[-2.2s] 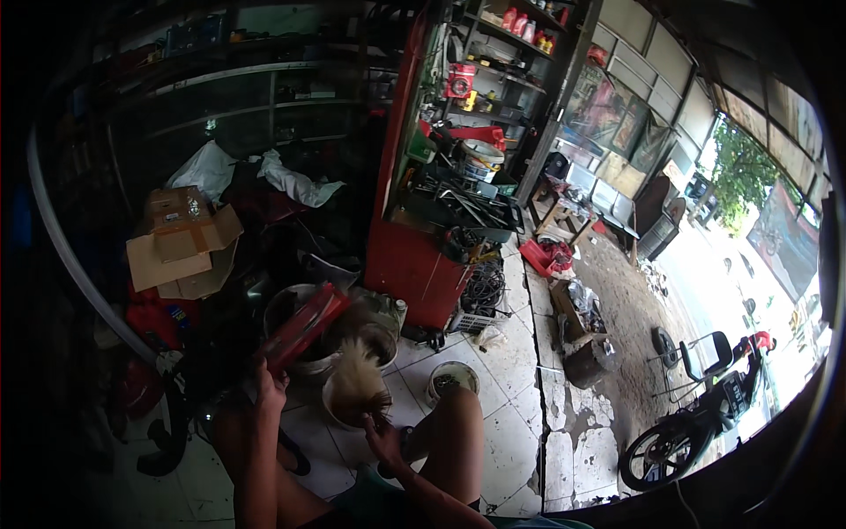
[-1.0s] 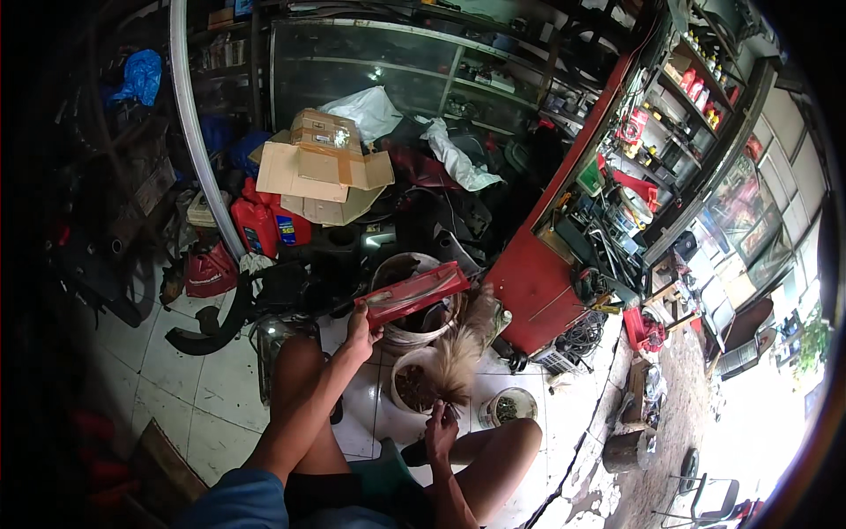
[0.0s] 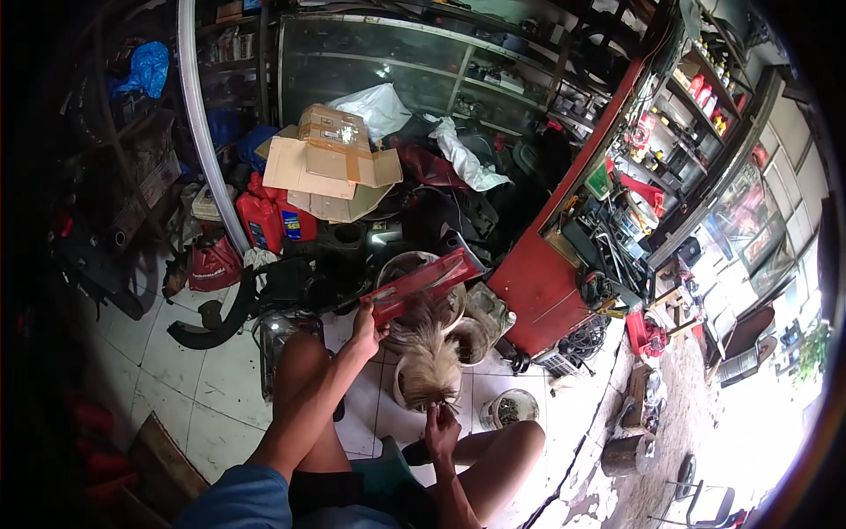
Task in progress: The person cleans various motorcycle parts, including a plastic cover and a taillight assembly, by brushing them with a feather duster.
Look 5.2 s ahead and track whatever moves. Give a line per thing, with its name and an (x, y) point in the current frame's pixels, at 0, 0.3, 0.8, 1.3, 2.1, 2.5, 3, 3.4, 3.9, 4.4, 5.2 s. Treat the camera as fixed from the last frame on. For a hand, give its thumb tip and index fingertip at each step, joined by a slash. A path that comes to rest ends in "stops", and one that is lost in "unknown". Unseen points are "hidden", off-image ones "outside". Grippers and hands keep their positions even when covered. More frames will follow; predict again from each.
feather duster: (428, 343) (436, 342) (437, 342) (439, 341) (443, 341) (431, 340) (456, 340) (428, 337) (448, 339) (435, 337) (428, 335)
left hand: (369, 297)/(382, 304) (368, 295)/(382, 303) (364, 297)/(377, 303) (360, 297)/(374, 300) (362, 297)/(374, 303) (364, 297)/(374, 300) (372, 295)/(382, 300) (371, 294)/(382, 301) (369, 296)/(380, 301) (372, 296)/(381, 300) (394, 302)/(395, 298)

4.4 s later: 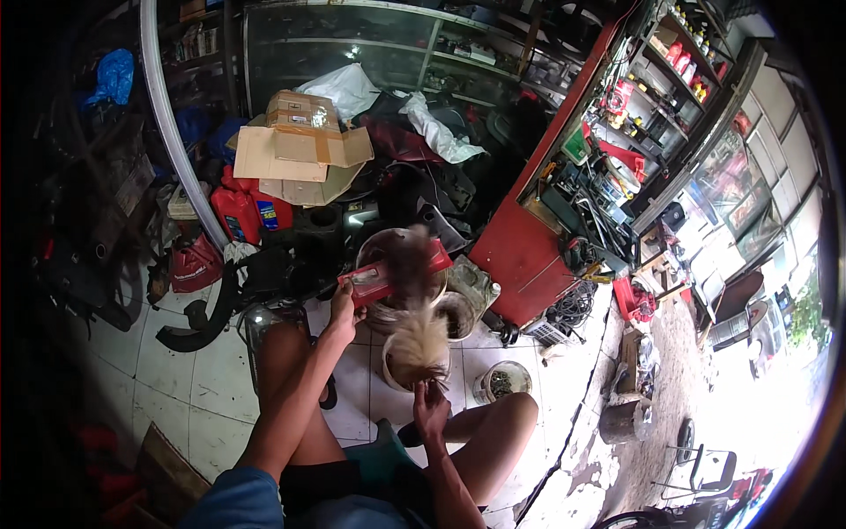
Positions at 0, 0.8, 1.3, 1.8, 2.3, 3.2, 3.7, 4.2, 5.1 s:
long red and white parts package: (394, 275) (387, 276) (396, 278) (408, 259) (406, 259) (386, 262) (389, 283) (403, 283) (326, 240)
feather duster: (416, 315) (409, 312) (454, 319) (430, 310) (425, 311) (425, 308) (425, 304) (456, 307) (401, 314)
left hand: (349, 278)/(358, 281) (369, 281)/(371, 278) (362, 277)/(366, 275) (348, 272)/(360, 274) (379, 285)/(352, 260) (371, 273)/(391, 293) (372, 278)/(392, 306) (378, 285)/(393, 315) (352, 266)/(361, 261)
right hand: (419, 383)/(423, 386) (427, 382)/(429, 384) (442, 379)/(438, 390) (431, 381)/(429, 390) (427, 382)/(426, 393) (431, 382)/(432, 387) (439, 380)/(440, 385) (443, 380)/(444, 386) (415, 387)/(419, 392)

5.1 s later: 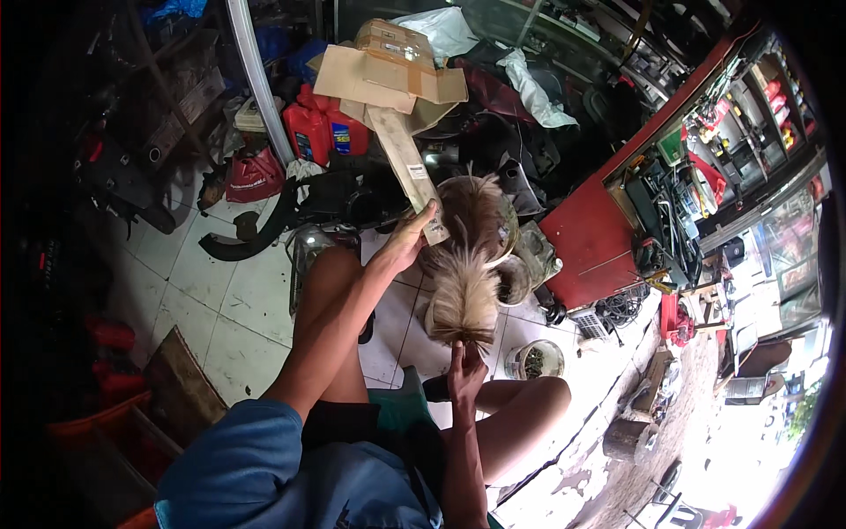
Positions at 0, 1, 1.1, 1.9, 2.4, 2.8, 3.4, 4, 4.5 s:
long red and white parts package: (408, 169) (417, 165) (423, 165) (460, 202) (471, 223) (469, 240) (464, 235) (460, 234) (461, 221)
feather duster: (467, 264) (447, 264) (466, 264) (494, 260) (525, 269) (519, 262) (514, 260) (508, 260) (515, 272)
left hand: (431, 203)/(439, 199) (404, 186)/(445, 193) (399, 187)/(444, 193) (428, 196)/(462, 235) (445, 216)/(462, 251) (449, 230)/(456, 261) (452, 231)/(461, 262) (452, 238)/(454, 251) (444, 243)/(435, 215)
right hand: (461, 343)/(462, 349) (460, 345)/(460, 352) (460, 343)/(461, 349) (483, 341)/(484, 348) (494, 340)/(496, 345) (497, 340)/(495, 346) (498, 343)/(494, 352) (490, 343)/(486, 353) (490, 342)/(484, 352)

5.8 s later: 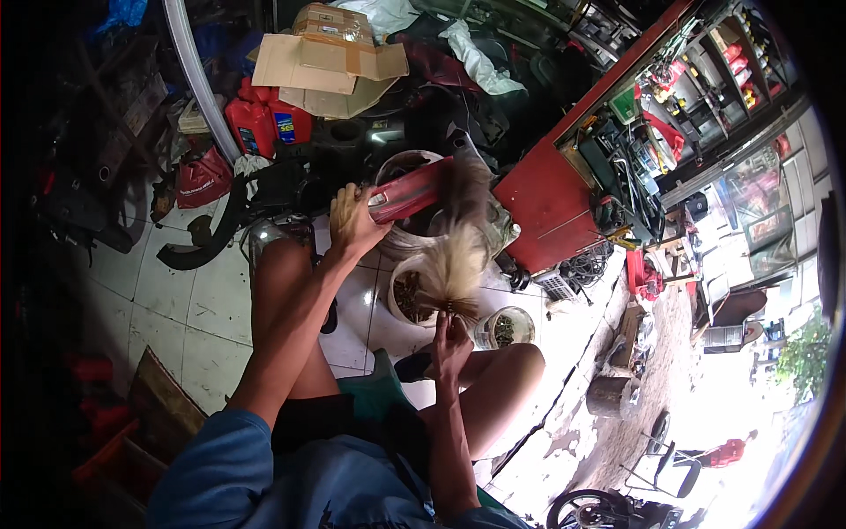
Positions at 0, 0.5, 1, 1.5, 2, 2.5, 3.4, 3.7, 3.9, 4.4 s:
feather duster: (460, 238) (465, 238) (437, 235) (476, 246) (477, 240) (449, 237) (460, 237) (469, 238) (435, 233) (471, 242)

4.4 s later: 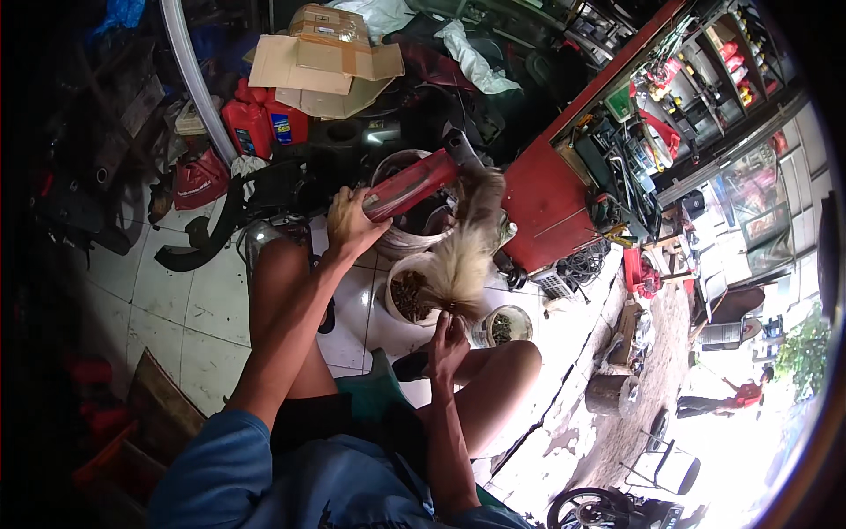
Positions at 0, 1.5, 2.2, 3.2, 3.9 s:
feather duster: (468, 241) (464, 241) (460, 236) (421, 236) (445, 233)

